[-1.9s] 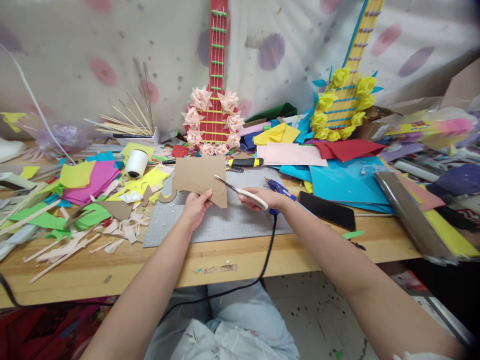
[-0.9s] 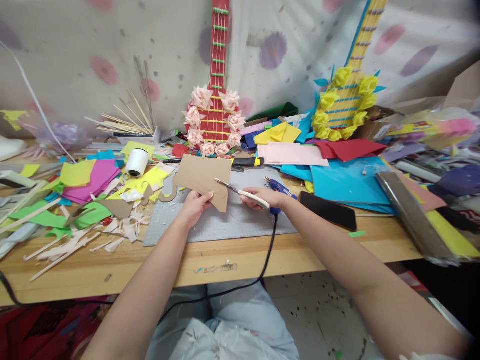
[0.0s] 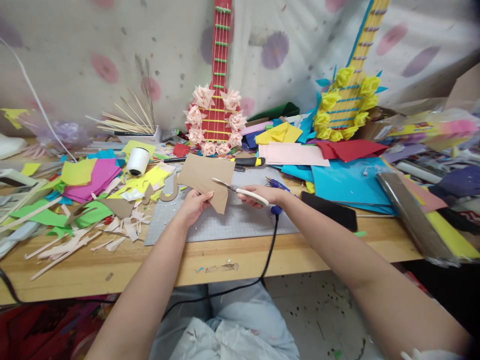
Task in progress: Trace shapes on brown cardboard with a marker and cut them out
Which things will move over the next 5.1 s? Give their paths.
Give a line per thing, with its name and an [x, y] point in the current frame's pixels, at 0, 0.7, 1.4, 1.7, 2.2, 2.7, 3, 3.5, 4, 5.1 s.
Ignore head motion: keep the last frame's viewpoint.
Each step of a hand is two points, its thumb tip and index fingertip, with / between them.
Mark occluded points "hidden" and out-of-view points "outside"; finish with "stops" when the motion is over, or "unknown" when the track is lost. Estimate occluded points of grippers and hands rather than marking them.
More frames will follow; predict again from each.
white-handled scissors: [241, 192] [236, 186] [244, 193] [239, 179] [245, 164] [251, 166] [234, 187] [242, 185] [246, 188] [244, 182]
brown cardboard piece with traced shape: [207, 178] [206, 164] [186, 158] [177, 172] [211, 181] [196, 184] [200, 182] [218, 193] [221, 195] [222, 196]
left hand: [216, 193]/[217, 189] [218, 188]/[217, 186] [206, 185]/[203, 184] [212, 186]/[208, 185] [206, 182]/[207, 186] [186, 177]/[183, 178] [188, 181]/[185, 183] [203, 193]/[199, 188] [206, 194]/[204, 189] [210, 194]/[209, 190]
right hand: [236, 199]/[242, 199] [230, 191]/[237, 194] [241, 193]/[244, 204] [226, 190]/[235, 186] [234, 178]/[242, 171] [239, 166]/[244, 172] [228, 186]/[230, 194] [235, 180]/[236, 198] [238, 184]/[240, 197] [236, 178]/[239, 188]

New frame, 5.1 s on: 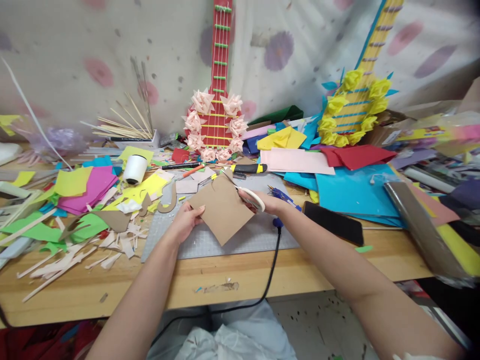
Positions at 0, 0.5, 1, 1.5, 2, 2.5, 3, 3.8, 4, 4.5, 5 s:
left hand: [209, 207]/[209, 202] [207, 207]/[207, 201] [206, 206]/[206, 200] [211, 207]/[210, 202] [210, 206]/[210, 202] [206, 203]/[204, 198] [202, 202]/[202, 194] [207, 205]/[208, 197] stops
right hand: [237, 191]/[240, 200] [237, 190]/[241, 200] [240, 192]/[245, 198] [240, 189]/[243, 199] [240, 190]/[244, 199] [242, 191]/[248, 200] [246, 194]/[250, 201] [244, 192]/[247, 201] [247, 192]/[251, 203] [246, 192]/[248, 201] [246, 194]/[252, 200]

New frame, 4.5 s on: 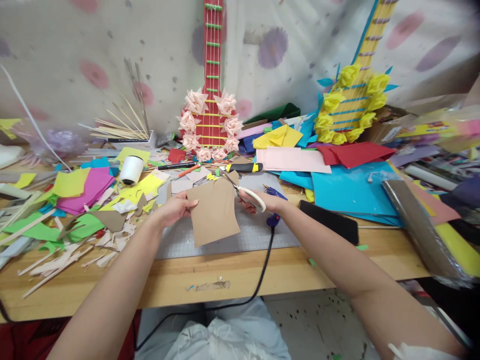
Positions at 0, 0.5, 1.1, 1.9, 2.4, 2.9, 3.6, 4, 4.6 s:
white-handled scissors: [246, 192] [247, 193] [249, 193] [249, 194] [250, 194] [250, 196] [244, 188] [226, 189] [241, 183]
brown cardboard piece with traced shape: [214, 212] [211, 211] [208, 210] [202, 210] [198, 210] [194, 211] [180, 213] [184, 209] [208, 178]
small triangular cardboard scrap: [234, 178] [235, 179] [236, 179] [236, 181] [235, 182] [236, 186] [229, 205] stops
left hand: [201, 203]/[202, 196] [200, 201]/[200, 194] [199, 196]/[198, 191] [195, 196]/[194, 190] [193, 195]/[191, 190] [192, 194]/[189, 189] [184, 196]/[184, 191] [193, 191]/[196, 187] [180, 185]/[175, 180]
right hand: [238, 192]/[241, 201] [238, 195]/[245, 200] [240, 195]/[248, 202] [243, 198]/[248, 202] [244, 200]/[250, 203] [247, 203]/[253, 204] [237, 193]/[244, 196] [214, 200]/[223, 191] [227, 183]/[237, 183]

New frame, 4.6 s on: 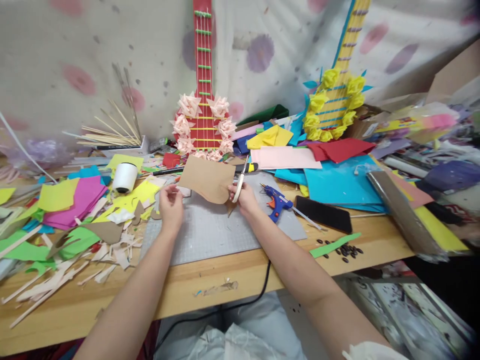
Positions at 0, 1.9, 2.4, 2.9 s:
white-handled scissors: [240, 183] [250, 180] [243, 183] [237, 185]
brown cardboard piece with traced shape: [207, 180] [207, 190] [210, 179] [188, 180]
left hand: [179, 190]/[173, 184] [190, 193]/[174, 180] [201, 191]/[199, 189] [195, 190]/[193, 191]
right hand: [226, 184]/[235, 184] [238, 181]/[245, 182] [227, 187]/[236, 184] [228, 197]/[239, 189]

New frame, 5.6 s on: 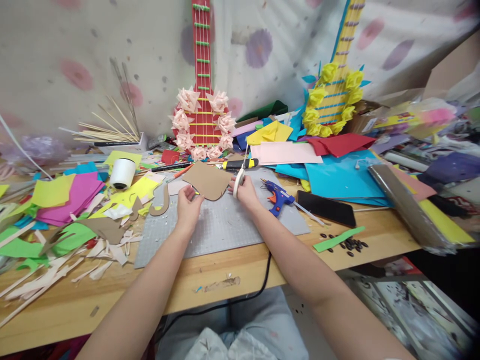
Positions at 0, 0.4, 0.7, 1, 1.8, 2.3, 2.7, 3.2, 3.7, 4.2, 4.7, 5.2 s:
white-handled scissors: hidden [234, 176] [229, 181] [225, 196] [233, 194] [233, 193] [227, 192] [222, 190] stops
brown cardboard piece with traced shape: [206, 180] [202, 176] [199, 172] [181, 172] [183, 172] [185, 172] [195, 176] [193, 175] [196, 176] [195, 171] [205, 178] [206, 178]
left hand: [203, 195]/[192, 187] [200, 192]/[186, 186] [204, 190]/[200, 186] [192, 187]/[188, 188] [192, 189]/[188, 187] [195, 190]/[190, 188] [205, 195]/[200, 192] [203, 194]/[201, 189] [205, 194]/[202, 191] [203, 194]/[197, 188] [214, 199]/[210, 193] [214, 199]/[211, 193]

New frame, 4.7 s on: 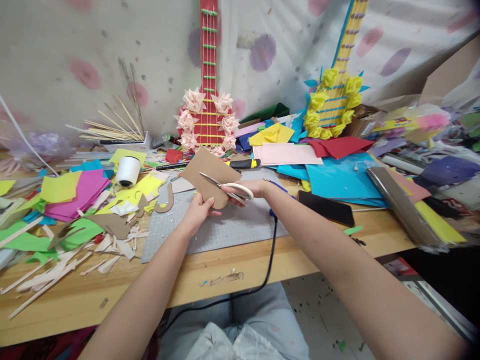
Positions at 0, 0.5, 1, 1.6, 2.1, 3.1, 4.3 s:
white-handled scissors: [227, 187] [227, 188] [223, 184] [217, 183] [237, 174] hidden [226, 195]
brown cardboard piece with traced shape: [209, 177] [211, 177] [214, 176] [214, 190] [200, 200] [203, 185] [203, 196]
rectangular brown cardboard offcut: hidden hidden hidden hidden [225, 180] hidden [313, 153]
left hand: [218, 198]/[214, 191] [218, 197]/[215, 191] [224, 200]/[220, 194] [221, 209]/[221, 201] [196, 196]/[188, 192] [208, 198]/[199, 187] [206, 194]/[206, 193]
right hand: [218, 190]/[233, 202] [220, 194]/[233, 199] [215, 191]/[230, 194] [208, 185]/[223, 194] [229, 185]/[242, 176] unknown

